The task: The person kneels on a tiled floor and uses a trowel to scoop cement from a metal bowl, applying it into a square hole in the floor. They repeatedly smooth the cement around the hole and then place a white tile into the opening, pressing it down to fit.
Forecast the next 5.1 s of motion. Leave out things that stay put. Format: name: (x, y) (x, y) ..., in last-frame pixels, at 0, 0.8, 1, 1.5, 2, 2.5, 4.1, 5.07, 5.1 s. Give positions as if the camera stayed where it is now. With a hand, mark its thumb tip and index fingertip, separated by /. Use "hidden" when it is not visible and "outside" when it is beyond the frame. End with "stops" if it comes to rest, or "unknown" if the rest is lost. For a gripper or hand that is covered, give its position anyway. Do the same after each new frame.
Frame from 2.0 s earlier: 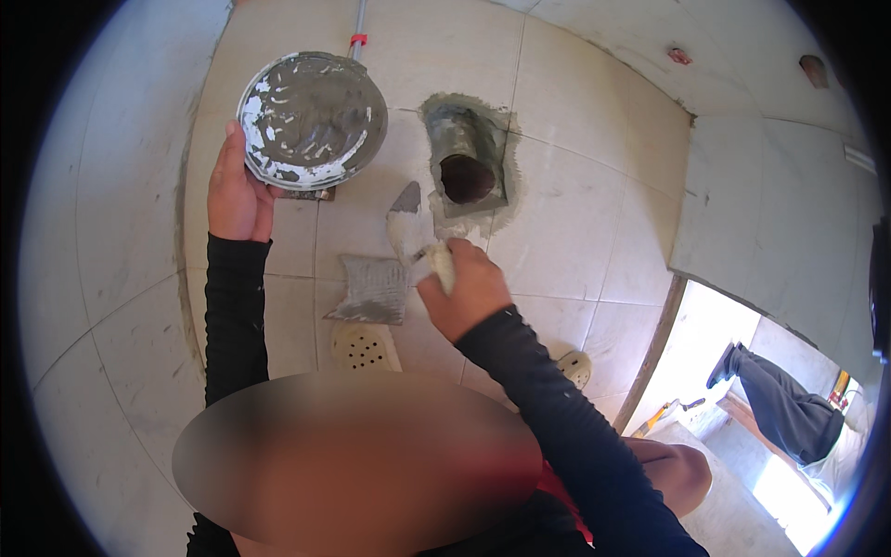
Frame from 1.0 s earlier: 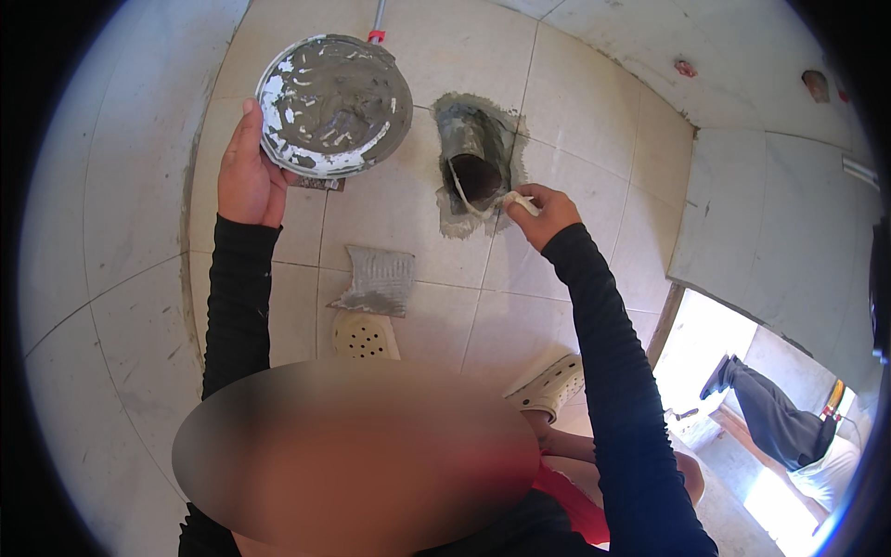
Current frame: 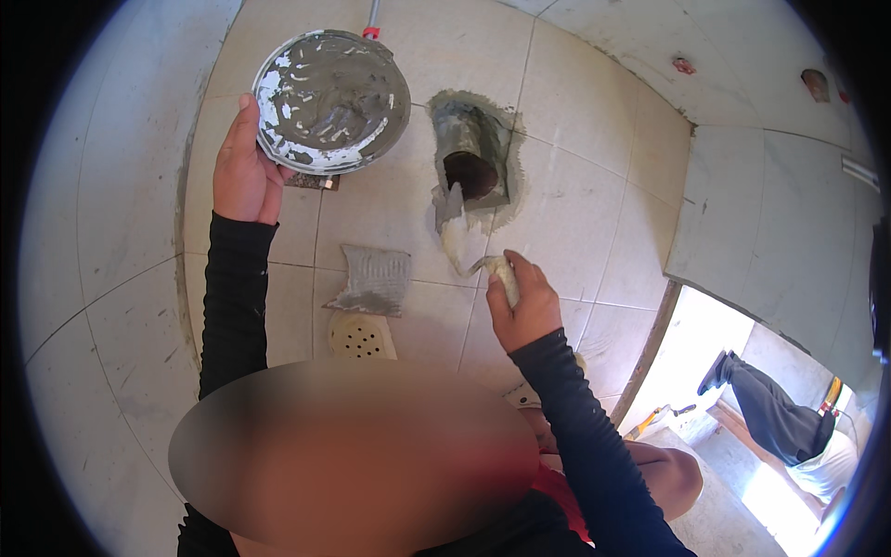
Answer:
round white cement dish: (331, 103) (331, 102) (331, 101) (341, 107) (397, 176) (414, 186) (345, 117) (409, 215) (411, 223)
pointed trowel with pale handle: (458, 245) (458, 254) (452, 237) (480, 274) (498, 282) (477, 276) (443, 229) (564, 279) (561, 288)
left hand: (244, 99)/(283, 92) (240, 102)/(279, 90) (239, 98)/(278, 89) (256, 97)/(294, 94) (335, 120)/(369, 137) (372, 131)/(395, 154) (275, 98)/(306, 97) (361, 134)/(389, 159) (366, 136)/(394, 161)
right hand: (493, 281)/(507, 253) (488, 291)/(503, 265) (477, 267)/(493, 249) (543, 298)/(538, 271) (577, 292)/(567, 263) (553, 287)/(541, 265) (460, 260)/(479, 253) (621, 293)/(610, 257) (622, 293)/(609, 257)

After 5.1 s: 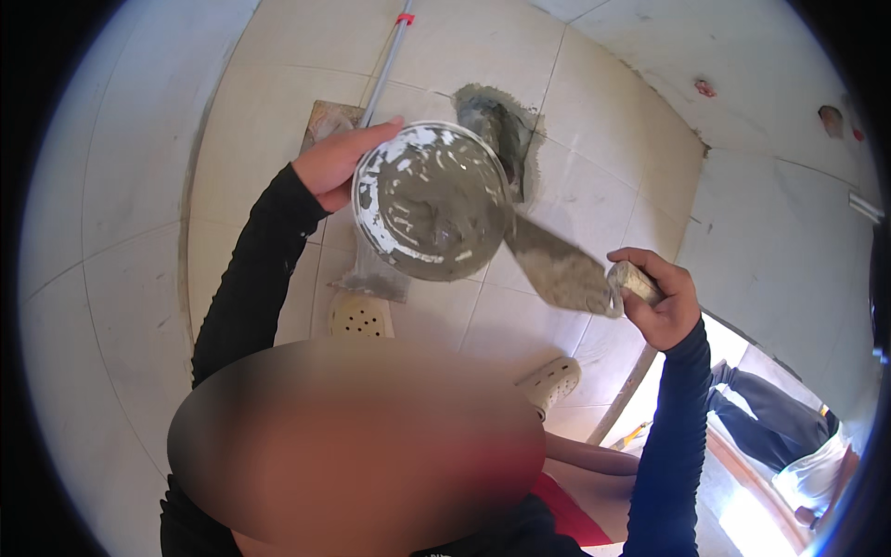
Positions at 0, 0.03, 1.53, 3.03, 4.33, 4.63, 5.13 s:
round white cement dish: (432, 201) (433, 208) (375, 121) (389, 140) (457, 197) (423, 174) (387, 146)
pointed trowel with pale handle: (571, 276) (567, 283) (581, 216) (562, 223) (536, 267) (571, 234) (558, 216)
left hand: (394, 119)/(418, 146) (400, 122)/(422, 148) (322, 79)/(348, 93) (338, 93)/(364, 109) (426, 132)/(443, 157) (383, 114)/(401, 128) (343, 96)/(363, 113)
right hand: (623, 294)/(615, 260) (623, 293)/(614, 259) (626, 227)/(622, 206) (628, 240)/(619, 208) (584, 280)/(571, 280) (608, 262)/(590, 261) (592, 209)/(591, 186)

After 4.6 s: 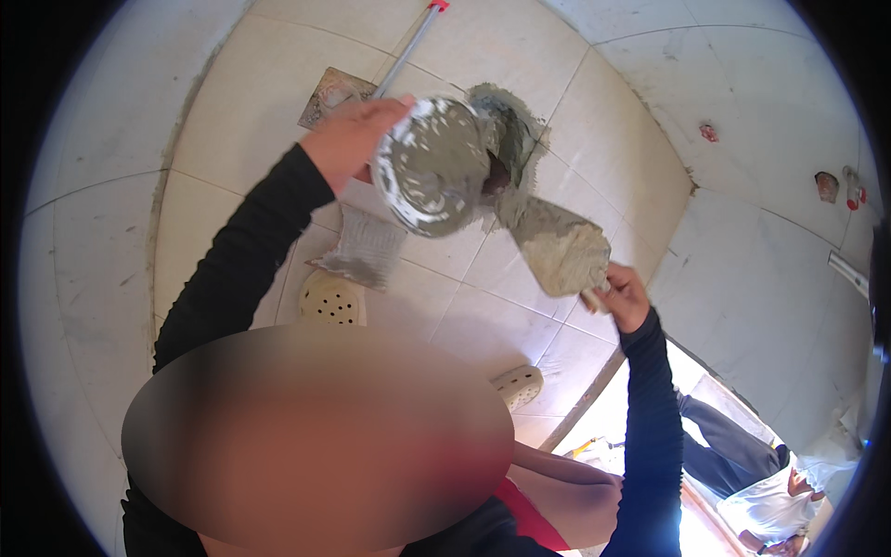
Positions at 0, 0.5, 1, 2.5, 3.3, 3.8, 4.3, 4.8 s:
round white cement dish: (432, 166) (401, 130) (404, 130) (413, 130) (439, 222) (466, 206) (395, 89) (408, 105)
pointed trowel with pale handle: (562, 251) (548, 230) (530, 235) (514, 269) (528, 296) (507, 288) (537, 242) (527, 226)
left hand: (407, 97)/(417, 115) (369, 69)/(382, 91) (372, 69)/(384, 91) (382, 64)/(395, 92) (440, 136)/(438, 167) (460, 141)/(464, 162) (352, 44)/(368, 58) (363, 54)/(379, 69)
right hand: (594, 283)/(575, 279) (583, 230)/(586, 207) (570, 272)/(561, 240) (556, 304)/(558, 273) (586, 297)/(585, 268) (562, 298)/(553, 281) (574, 269)/(569, 258) (571, 241)/(572, 226)

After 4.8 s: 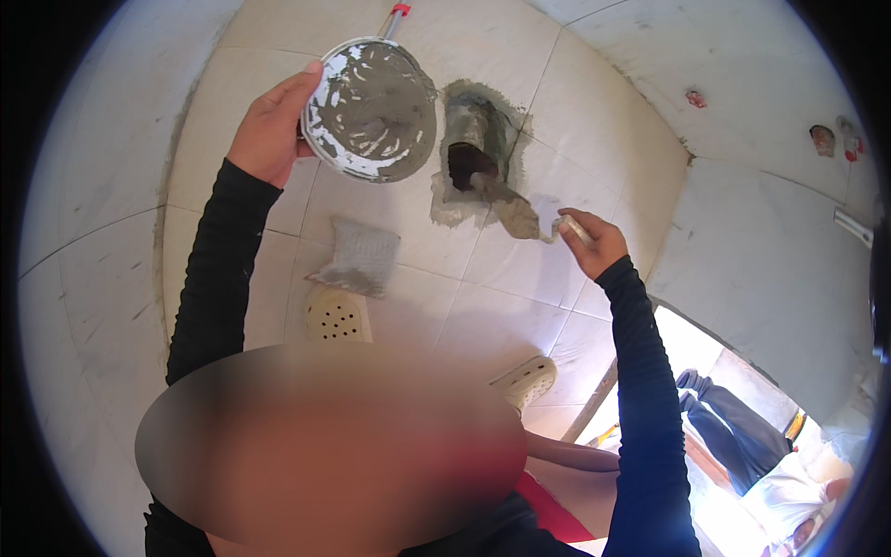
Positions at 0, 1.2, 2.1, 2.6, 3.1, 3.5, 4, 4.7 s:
round white cement dish: (369, 110) (367, 112) (345, 110) (343, 112) (346, 110) (360, 108) (376, 123) (452, 224)
pointed trowel with pale handle: (517, 216) (561, 186) (509, 171) (522, 187) (550, 201) (544, 164) (577, 185) (571, 288)
left hand: (314, 69)/(336, 80) (313, 69)/(336, 80) (287, 74)/(313, 80) (275, 70)/(302, 87) (287, 71)/(314, 86) (300, 70)/(327, 80) (314, 82)/(342, 95) (448, 141)/(448, 176)
right hand: (564, 226)/(564, 210) (609, 194)/(583, 173) (488, 126)/(497, 129) (513, 154)/(518, 157) (587, 189)/(570, 178) (595, 159)/(570, 142) (625, 192)/(603, 169) (611, 264)/(608, 233)

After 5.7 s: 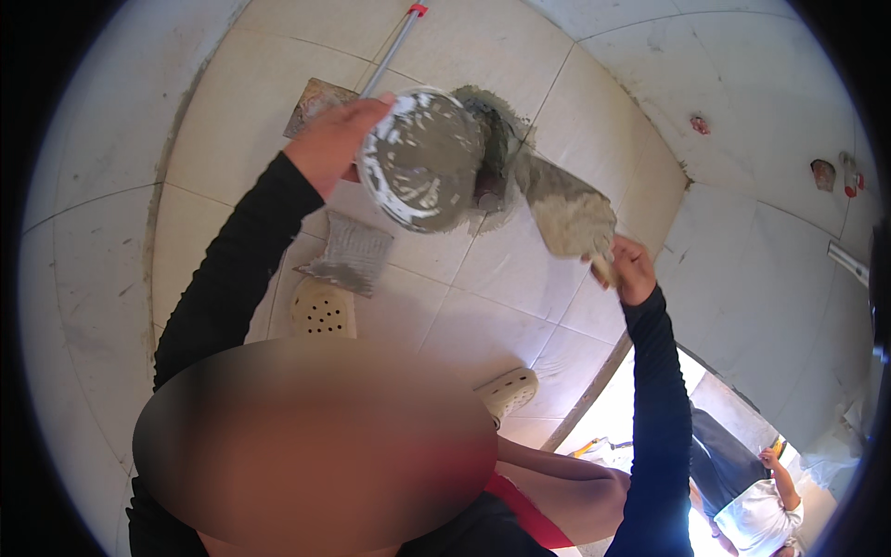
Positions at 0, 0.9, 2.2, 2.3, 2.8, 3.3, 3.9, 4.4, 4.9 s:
round white cement dish: (422, 160) (382, 135) (349, 124) (347, 123) (344, 120) (354, 122) (359, 120) (364, 122) (405, 167)
pointed trowel with pale handle: (572, 216) (539, 190) (516, 181) (518, 178) (530, 193) (552, 199) (531, 173) (541, 182) (561, 254)
left hand: (389, 95)/(402, 114) (345, 83)/(358, 107) (300, 76)/(325, 91) (299, 77)/(323, 90) (294, 75)/(319, 86) (303, 70)/(327, 87) (305, 66)/(329, 86) (309, 65)/(335, 86) (362, 91)/(386, 115)
right hand: (612, 246)/(589, 250) (582, 212)/(578, 189) (516, 148)/(523, 151) (523, 152)/(526, 153) (566, 196)/(554, 181) (602, 219)/(604, 194) (573, 204)/(573, 183) (580, 212)/(578, 191) (613, 263)/(623, 237)

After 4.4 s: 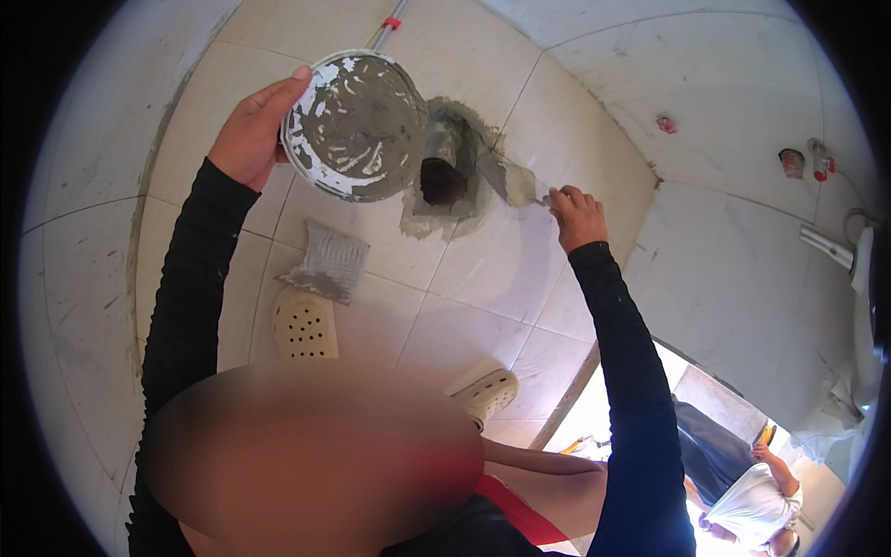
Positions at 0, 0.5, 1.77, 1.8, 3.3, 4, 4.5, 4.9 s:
round white cement dish: (354, 127) (390, 170) (421, 259) (424, 256) (448, 176) (439, 150) (414, 123) (356, 95)
pointed trowel with pale handle: (517, 185) (540, 249) (543, 283) (544, 281) (520, 248) (508, 226) (525, 244) (524, 186)
left hand: (304, 71)/(326, 92) (351, 98)/(372, 121) (430, 163)/(431, 205) (427, 159)/(431, 200) (416, 137)/(428, 155) (394, 117)/(415, 129) (351, 100)/(372, 105) (286, 85)/(312, 88)
right hand: (555, 212)/(552, 192) (589, 255)/(598, 231) (601, 258)/(597, 239) (600, 258)/(597, 239) (549, 274)/(520, 275) (533, 254)/(504, 261) (534, 268)/(502, 275) (560, 208)/(560, 209)

